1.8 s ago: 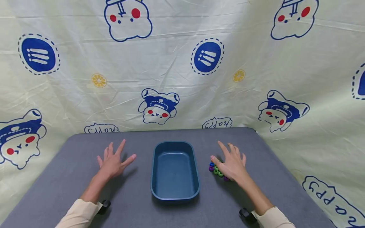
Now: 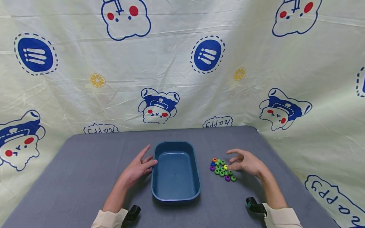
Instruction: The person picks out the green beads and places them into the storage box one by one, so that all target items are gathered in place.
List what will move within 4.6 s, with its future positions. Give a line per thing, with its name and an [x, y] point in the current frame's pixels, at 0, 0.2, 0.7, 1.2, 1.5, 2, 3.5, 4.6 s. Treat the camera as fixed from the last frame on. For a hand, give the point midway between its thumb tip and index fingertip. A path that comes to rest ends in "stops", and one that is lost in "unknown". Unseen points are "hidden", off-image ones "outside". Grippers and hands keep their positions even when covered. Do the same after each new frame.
green bead: [233, 179] [233, 179] [233, 179] [233, 178] [233, 179] [233, 178] [206, 158] [189, 159]
right hand: [232, 160] [235, 163] [239, 173] [238, 176] [239, 177] [238, 177] [212, 158] [195, 159]

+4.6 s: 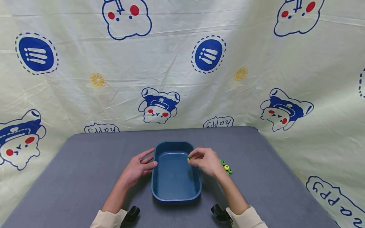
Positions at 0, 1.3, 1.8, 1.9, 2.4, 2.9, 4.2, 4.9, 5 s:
green bead: [189, 160] [188, 160] [188, 160] [187, 160] [187, 172] stops
right hand: [195, 159] [194, 159] [193, 159] [193, 159] [193, 159] [194, 158] [227, 153] [235, 168] [235, 169]

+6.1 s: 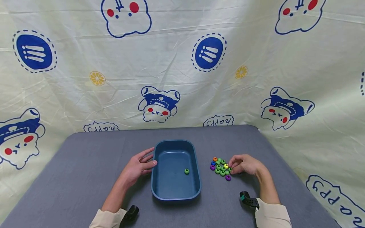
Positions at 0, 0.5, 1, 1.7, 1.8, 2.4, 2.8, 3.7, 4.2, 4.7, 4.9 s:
green bead: [230, 170] [227, 162] [219, 155] [202, 154] [200, 153] [191, 155] [189, 156] stops
right hand: [235, 168] [231, 161] [223, 154] [207, 154] [205, 154] [196, 154] [194, 155] stops

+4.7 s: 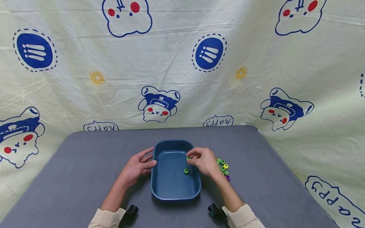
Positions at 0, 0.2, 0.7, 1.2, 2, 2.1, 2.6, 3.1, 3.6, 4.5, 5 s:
green bead: [189, 158] [189, 158] [181, 162] stops
right hand: [194, 158] [193, 157] [194, 158] [194, 157] [205, 149] [209, 148] [220, 147] [227, 150] [230, 154] [228, 160] [227, 161]

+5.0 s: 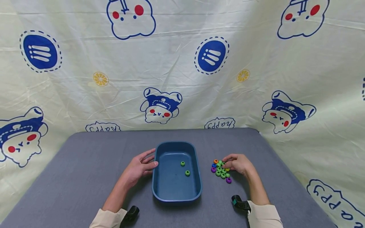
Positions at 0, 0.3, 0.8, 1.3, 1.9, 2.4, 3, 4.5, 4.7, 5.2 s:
green bead: [224, 163] [224, 164] [224, 160] [218, 155] [204, 154] [197, 154] [190, 156] [189, 158] [188, 159] [184, 167]
right hand: [228, 164] [229, 164] [229, 159] [223, 155] [210, 153] [203, 153] [195, 155] stops

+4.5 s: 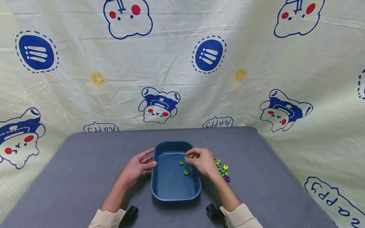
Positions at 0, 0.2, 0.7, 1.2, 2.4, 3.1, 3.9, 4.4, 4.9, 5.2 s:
green bead: [187, 157] [186, 158] [181, 166] stops

